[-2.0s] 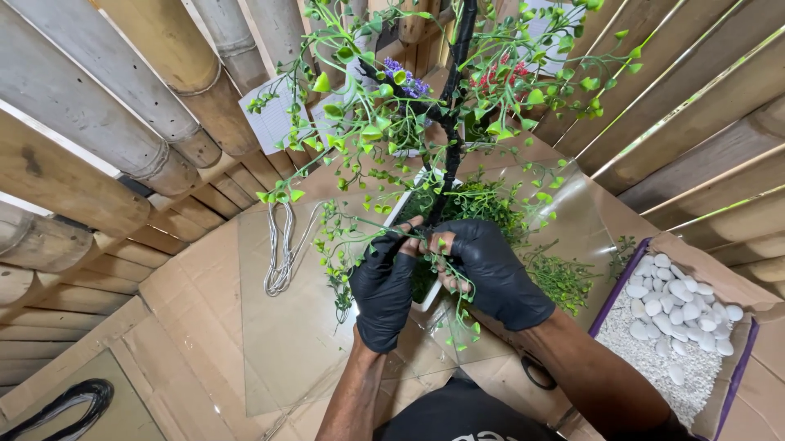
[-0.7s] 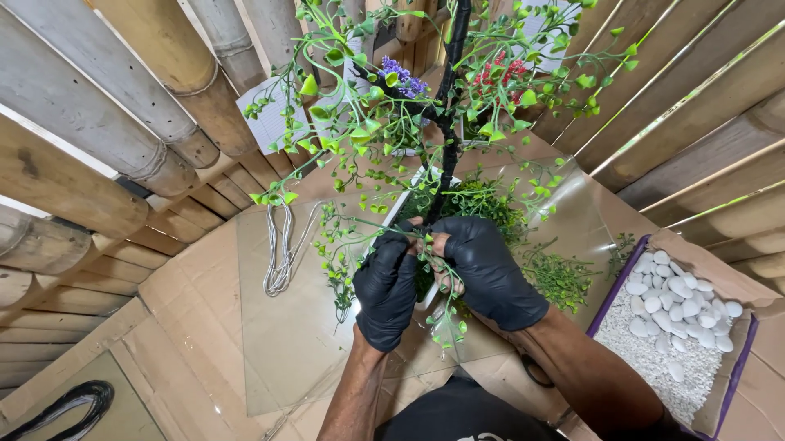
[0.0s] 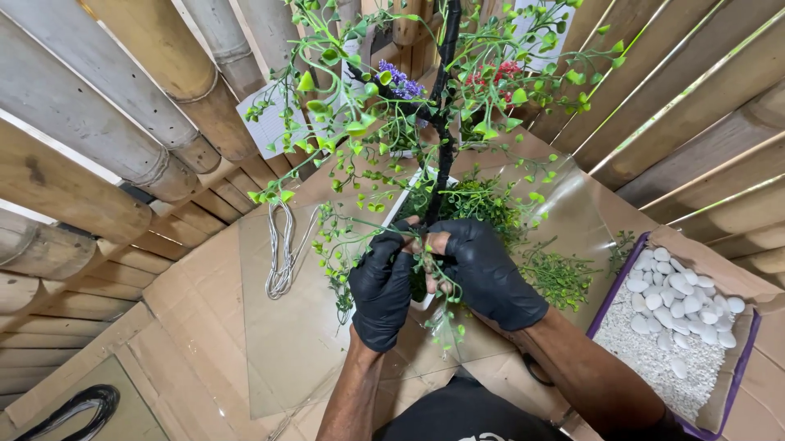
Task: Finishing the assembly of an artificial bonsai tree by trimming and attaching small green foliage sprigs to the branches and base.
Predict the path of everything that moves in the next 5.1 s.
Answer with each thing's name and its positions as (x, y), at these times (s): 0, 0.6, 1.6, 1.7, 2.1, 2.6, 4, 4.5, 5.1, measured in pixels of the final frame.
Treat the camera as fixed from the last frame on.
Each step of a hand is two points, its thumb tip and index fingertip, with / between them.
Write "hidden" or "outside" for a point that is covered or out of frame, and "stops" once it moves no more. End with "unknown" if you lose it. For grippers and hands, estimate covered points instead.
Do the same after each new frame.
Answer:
green round-leaf foliage sprig: (448, 294) (435, 298) stops
left hand: (414, 231)/(410, 224) (400, 244)/(399, 234) (423, 295)/(411, 263) (420, 301)/(410, 270) (398, 311)/(394, 288) (352, 326)/(354, 311) (420, 376)/(417, 369) (425, 385)/(423, 370) (430, 384)/(423, 368)
right hand: (425, 238)/(416, 250) (454, 252)/(433, 260) (509, 336)/(489, 325) (509, 337)/(488, 325) (508, 343)/(488, 332) (505, 355)/(487, 347) (528, 320)/(525, 310) (559, 298)/(557, 268) (570, 288)/(574, 279)

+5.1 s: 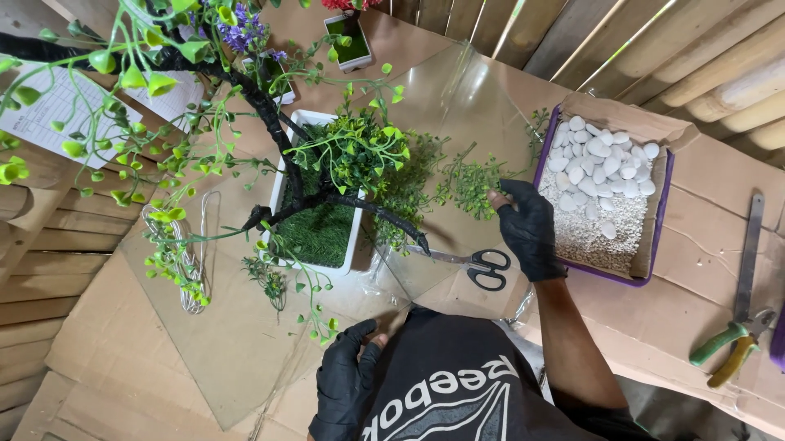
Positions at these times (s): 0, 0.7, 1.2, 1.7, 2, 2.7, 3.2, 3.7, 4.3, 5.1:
green round-leaf foliage sprig: (483, 190) (446, 339) (404, 404) (418, 382) (382, 372) (340, 290) (382, 295) (344, 256) (328, 221) (184, 124)
left hand: (381, 339)/(374, 323) (377, 436)/(361, 382) (356, 423)/(358, 414) (344, 417)/(354, 397) (317, 413)/(307, 402) (319, 372)/(308, 367) (296, 378)/(289, 356) (274, 370)/(274, 353) (283, 344)/(287, 322) (247, 243)/(261, 237)
right hand: (492, 194)/(495, 183) (459, 343)/(470, 346) (410, 403)/(399, 388) (421, 388)/(399, 325) (500, 368)/(439, 256) (352, 369)/(333, 314) (340, 325)/(339, 304) (323, 307)/(316, 292) (328, 288)/(329, 269) (235, 212)/(267, 229)

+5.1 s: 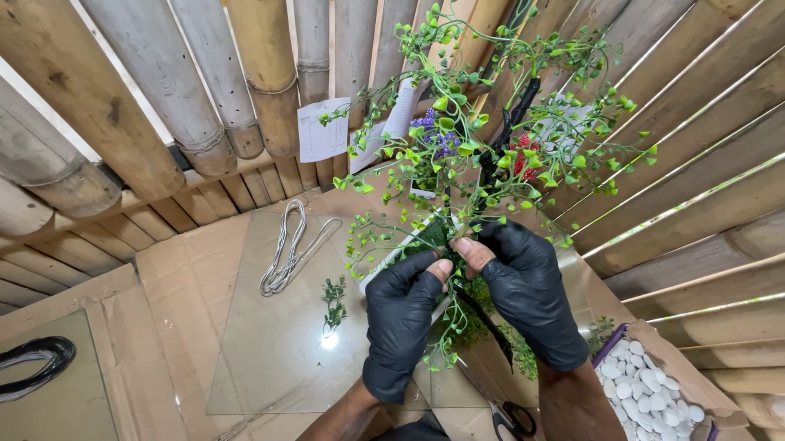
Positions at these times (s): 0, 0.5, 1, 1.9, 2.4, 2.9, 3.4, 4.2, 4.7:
green round-leaf foliage sprig: (472, 186) (461, 183) (455, 181) (447, 182) (439, 182) stops
left hand: (445, 264)/(448, 267) (446, 254)/(446, 258) (445, 254)/(448, 253) (445, 257)/(450, 255) (461, 274)/(449, 262) (453, 270)/(449, 261) stops
right hand: (460, 243)/(469, 264) (453, 233)/(468, 260) (453, 231)/(458, 248) (451, 234)/(460, 253) (456, 238)/(458, 236) (456, 237)/(459, 247) (456, 239)/(458, 250) (454, 244)/(456, 254) (464, 250)/(454, 240)

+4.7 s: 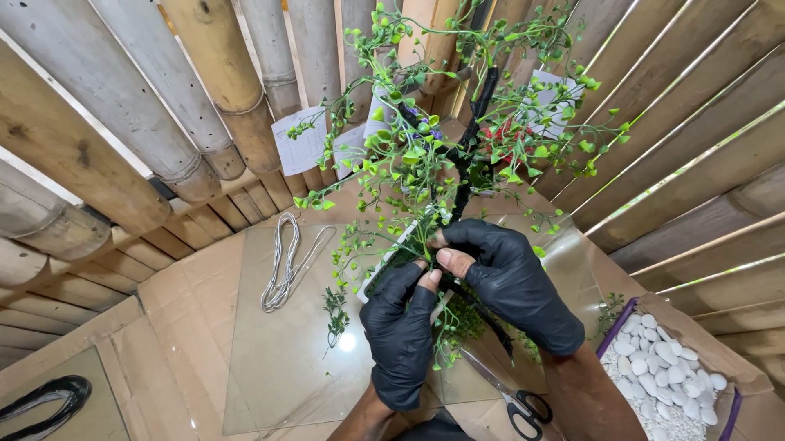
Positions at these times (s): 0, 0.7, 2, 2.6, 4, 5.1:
green round-leaf foliage sprig: (407, 184) (402, 203) stops
green round-leaf foliage sprig: hidden hidden hidden hidden (464, 355) (477, 364)
left hand: (434, 279)/(426, 263) (421, 286)/(416, 267) (385, 380)/(383, 372) (424, 396)/(421, 389) (473, 370)/(448, 326) (455, 349)/(450, 347)
right hand: (443, 254)/(434, 244) (531, 294)/(519, 284) (529, 359)/(525, 353) (464, 337)/(475, 352) (472, 361)/(476, 353) (488, 374)/(483, 381)

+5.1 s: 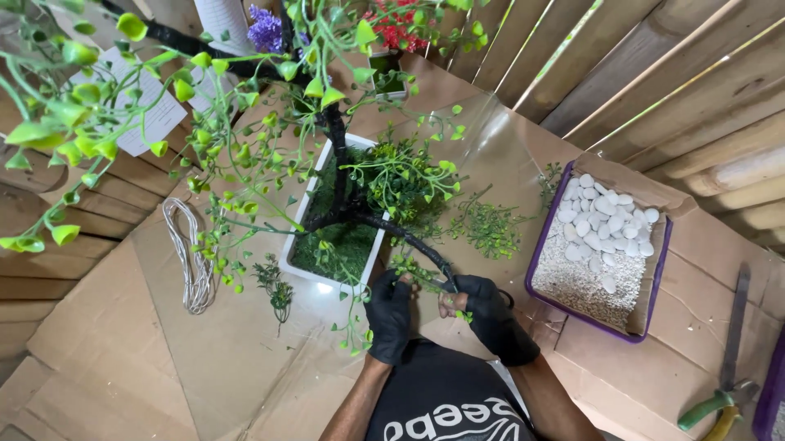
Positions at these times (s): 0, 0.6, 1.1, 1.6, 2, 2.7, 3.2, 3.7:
green round-leaf foliage sprig: (429, 284) (431, 293) (433, 297) (437, 300) (440, 303) (437, 306) (448, 314) (426, 370)
left hand: (406, 275)/(402, 275) (409, 294)/(385, 263) (408, 303)/(412, 291) (408, 308)/(414, 300) (417, 311)/(418, 302) (418, 324)/(421, 311) (424, 335)/(421, 332) (388, 391)/(398, 383)
right hand: (439, 294)/(436, 302) (452, 313)/(444, 305) (457, 304)/(446, 293) (455, 301)/(449, 302) (457, 300)/(456, 312) (452, 304)/(453, 311) (463, 278)/(447, 294) (493, 271)/(468, 288)

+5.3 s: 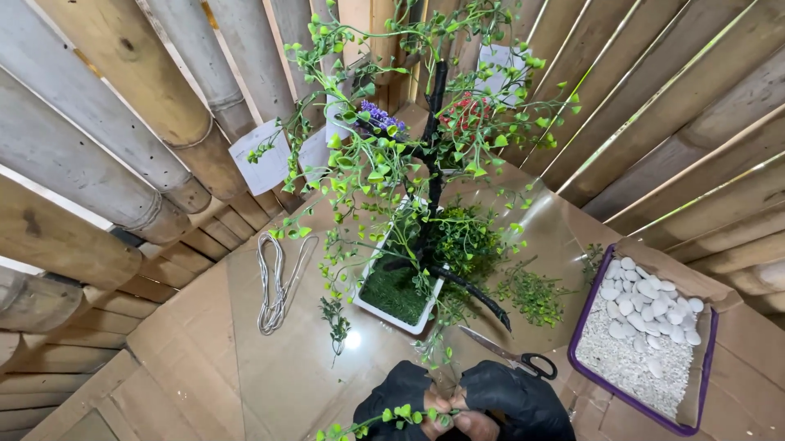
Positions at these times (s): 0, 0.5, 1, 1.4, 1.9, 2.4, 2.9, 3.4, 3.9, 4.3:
green round-leaf foliage sprig: (383, 421) (327, 368) (327, 252) (326, 249) (331, 245) (333, 248) (330, 245) stops
right hand: (458, 403)/(451, 388) (452, 351)/(452, 319) (416, 270)/(423, 256) (410, 263)/(422, 262) (410, 265)/(423, 264) (410, 268)/(422, 269) (409, 263)/(420, 265) stops

